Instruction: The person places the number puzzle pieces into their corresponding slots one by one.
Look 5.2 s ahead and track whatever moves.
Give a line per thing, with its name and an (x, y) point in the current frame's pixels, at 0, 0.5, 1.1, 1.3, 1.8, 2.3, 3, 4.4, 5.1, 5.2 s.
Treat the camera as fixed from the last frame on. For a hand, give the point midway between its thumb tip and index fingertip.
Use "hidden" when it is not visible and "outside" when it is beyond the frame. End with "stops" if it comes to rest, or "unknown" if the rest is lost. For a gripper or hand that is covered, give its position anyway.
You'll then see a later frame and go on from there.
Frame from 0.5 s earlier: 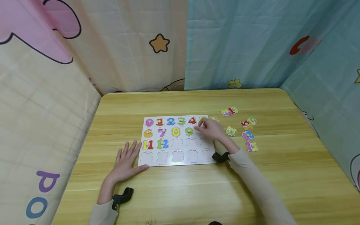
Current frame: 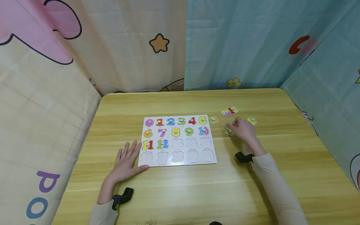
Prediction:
yellow and green number 13 piece: (229, 132) (230, 132) (217, 129) (201, 133) (177, 143) stops
pink and yellow number 14 piece: (248, 148) (248, 148) (248, 148) (248, 148) (248, 148) (248, 148) (248, 148) (254, 148) (248, 146) (242, 144)
right hand: (229, 126) (232, 132) (218, 129) (201, 134) (177, 143) (174, 145) (175, 144) (254, 148) (248, 147) (243, 145)

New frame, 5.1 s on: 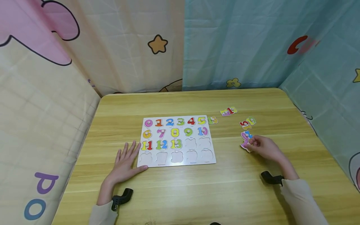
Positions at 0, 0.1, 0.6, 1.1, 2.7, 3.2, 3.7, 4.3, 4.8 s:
pink and yellow number 14 piece: (247, 146) (241, 144) (205, 143) (190, 142) stops
orange and red number 15 piece: (245, 125) (245, 125) (245, 125) (245, 125) (244, 125) (244, 125) (243, 124) (239, 126) (214, 135)
right hand: (247, 146) (242, 145) (206, 143) (190, 144) (242, 123) (245, 125) (243, 126) (240, 127) (216, 135)

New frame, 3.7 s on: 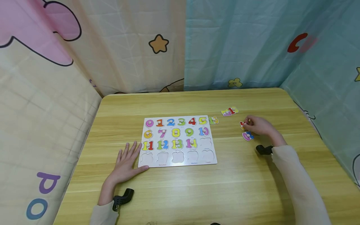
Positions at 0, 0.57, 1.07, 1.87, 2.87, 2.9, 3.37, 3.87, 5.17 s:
orange and red number 15 piece: (244, 124) (240, 126) (215, 135) (204, 143) stops
green and orange number 16 piece: (214, 120) (214, 120) (214, 120) (214, 120) (214, 120) (214, 120) (214, 120) (212, 119) (148, 156)
right hand: (244, 126) (241, 127) (217, 135) (205, 143) (207, 141) (207, 140) (213, 120) (213, 120) (146, 159)

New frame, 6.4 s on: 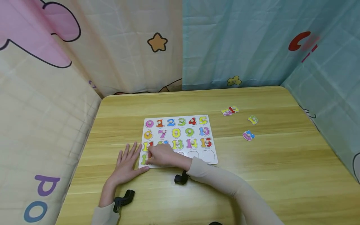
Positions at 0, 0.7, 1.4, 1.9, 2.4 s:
yellow and pink number 17 piece: (226, 112) (225, 112) (224, 112) (223, 112) (184, 136)
right hand: (147, 162) (210, 108) (226, 111) (224, 112) (185, 134)

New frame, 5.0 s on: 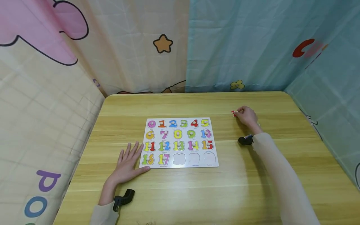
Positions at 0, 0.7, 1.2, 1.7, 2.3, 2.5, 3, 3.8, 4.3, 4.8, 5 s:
red and yellow number 18 piece: (235, 113) (206, 130) (182, 156) (177, 159) stops
yellow and green number 19 piece: (255, 124) (255, 124) (255, 124) (255, 124) (255, 124) (255, 124) (254, 124) (254, 126) (226, 135) (197, 159) (194, 159)
right hand: (236, 112) (206, 129) (181, 157) (176, 161) (188, 150) (212, 132) (255, 121) (255, 125) (226, 135) (197, 160) (194, 161)

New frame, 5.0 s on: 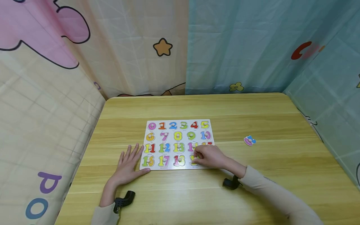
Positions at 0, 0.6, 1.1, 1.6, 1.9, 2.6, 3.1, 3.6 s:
blue and pink number 20 piece: (250, 141) (250, 141) (250, 141) (249, 138) (248, 138) (223, 143) (208, 159) (207, 159)
right hand: (193, 162) (192, 163) (217, 147) (249, 142) (250, 143) (226, 147) (211, 160) (211, 161)

